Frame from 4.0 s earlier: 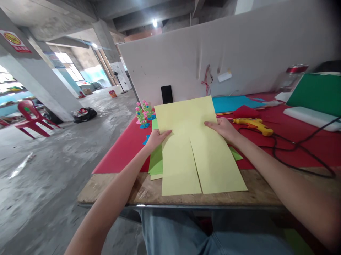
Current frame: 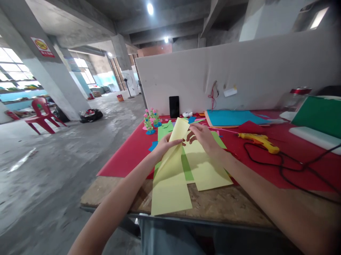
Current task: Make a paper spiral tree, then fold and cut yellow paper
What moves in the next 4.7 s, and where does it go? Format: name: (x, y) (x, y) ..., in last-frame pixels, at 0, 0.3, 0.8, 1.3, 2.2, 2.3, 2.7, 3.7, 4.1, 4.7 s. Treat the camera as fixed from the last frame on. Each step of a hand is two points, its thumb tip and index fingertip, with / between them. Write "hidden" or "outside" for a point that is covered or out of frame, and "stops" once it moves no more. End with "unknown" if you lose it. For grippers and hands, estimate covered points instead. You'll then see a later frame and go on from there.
pale yellow paper sheet / long strip: (172, 167) (173, 170) (172, 170) (175, 178) (176, 175) (176, 176) (176, 177) (180, 178) (181, 178) (170, 184)
left hand: (184, 139)/(183, 134) (187, 138)/(186, 136) (193, 135)/(195, 135) (204, 135)/(189, 136) (205, 134)/(185, 132) (205, 134)/(186, 133) (204, 134)/(185, 130) (204, 135)/(194, 139) (202, 136)/(198, 139) (198, 157)/(190, 159)
right hand: (188, 127)/(186, 130) (185, 125)/(189, 128) (200, 124)/(202, 129) (206, 134)/(206, 142) (208, 134)/(208, 144) (209, 134)/(209, 144) (208, 135)/(208, 145) (210, 132)/(212, 141) (213, 130)/(215, 135) (196, 153)/(195, 156)

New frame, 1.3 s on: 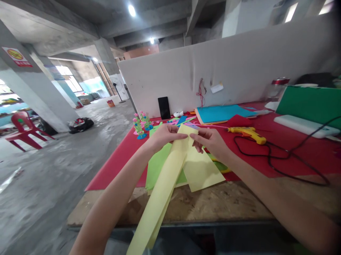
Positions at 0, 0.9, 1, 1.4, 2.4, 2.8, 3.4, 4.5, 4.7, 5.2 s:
pale yellow paper sheet / long strip: (164, 184) (165, 182) (165, 182) (165, 183) (170, 184) (172, 182) (161, 190) (163, 203) (163, 193) (170, 188)
left hand: (190, 136)/(175, 139) (191, 135)/(171, 135) (191, 134)/(172, 135) (190, 135)/(171, 133) (190, 135)/(182, 141) (190, 136)/(187, 140) (187, 158)/(181, 162) (194, 161)/(191, 165) (193, 163)/(187, 167) (191, 158)/(187, 159)
right hand: (191, 135)/(194, 142) (194, 135)/(196, 144) (194, 134)/(197, 144) (193, 135)/(196, 145) (197, 131)/(200, 141) (200, 129)/(202, 134) (185, 155)/(186, 157) (192, 158)/(193, 163) (197, 155)/(199, 160) (195, 148)/(196, 151)

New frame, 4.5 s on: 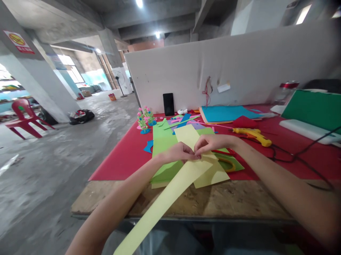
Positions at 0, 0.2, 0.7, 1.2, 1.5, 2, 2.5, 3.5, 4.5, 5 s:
pale yellow paper sheet / long strip: (168, 196) (168, 187) (175, 182) (175, 187) (176, 181) (210, 151) (213, 151) (215, 146) (226, 146) (222, 143)
left hand: (200, 158)/(196, 161) (199, 159)/(193, 163) (198, 154)/(193, 155) (196, 143)/(197, 153) (195, 144)/(196, 154) (193, 148)/(191, 158) (188, 151)/(183, 159) (188, 140)/(190, 140) (181, 139)/(183, 139) (176, 131)/(177, 130)
right hand: (198, 155)/(198, 160) (204, 152)/(205, 157) (202, 145)/(201, 148) (197, 138)/(197, 144) (208, 130)/(206, 135) (241, 119)/(238, 123) (229, 132)/(226, 130) (198, 141)/(196, 142) (201, 139)/(199, 141) (206, 137)/(204, 137)

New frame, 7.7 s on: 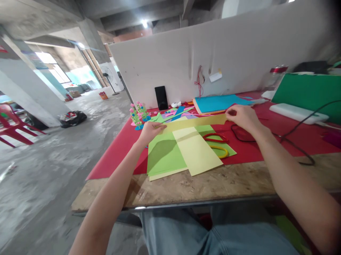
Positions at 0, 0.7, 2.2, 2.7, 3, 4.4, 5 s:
pale yellow paper sheet / long strip: (194, 123) (205, 115) (196, 128) (194, 128) (188, 149) (190, 161) (191, 158)
left hand: (167, 127)/(166, 128) (174, 130)/(174, 132) (174, 142)/(179, 142) (169, 138)/(173, 139) (179, 131)/(180, 140) (192, 146)/(190, 151) (192, 144)/(193, 145)
right hand: (226, 115)/(226, 115) (200, 118)/(198, 128) (201, 124)/(205, 129) (199, 127)/(204, 132) (193, 137)/(196, 143) (192, 147)/(191, 150) (192, 145)/(190, 146)

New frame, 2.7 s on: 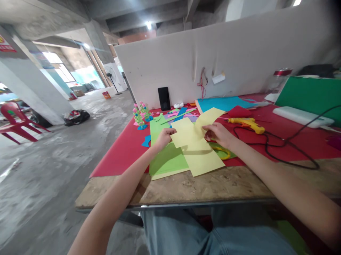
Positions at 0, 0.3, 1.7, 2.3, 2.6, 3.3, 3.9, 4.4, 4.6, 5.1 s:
pale yellow paper sheet / long strip: (197, 129) (191, 149) (192, 161) (193, 159) (193, 159) (193, 157) (193, 157) (189, 173) (192, 167) (192, 169)
left hand: (172, 138)/(175, 139) (182, 131)/(182, 141) (195, 146)/(193, 152) (195, 144)/(196, 146) (193, 141)/(194, 145) (194, 144)/(197, 145) (196, 144)/(199, 143) (194, 144)/(196, 148) (194, 146)/(196, 150) (195, 148)/(197, 152)
right hand: (202, 128)/(207, 133) (195, 138)/(198, 144) (195, 147)/(193, 150) (195, 145)/(193, 146) (195, 143)/(193, 145) (194, 145)/(191, 146) (194, 145)/(197, 148) (194, 144)/(189, 147) (194, 143)/(190, 149) (194, 146)/(190, 148)

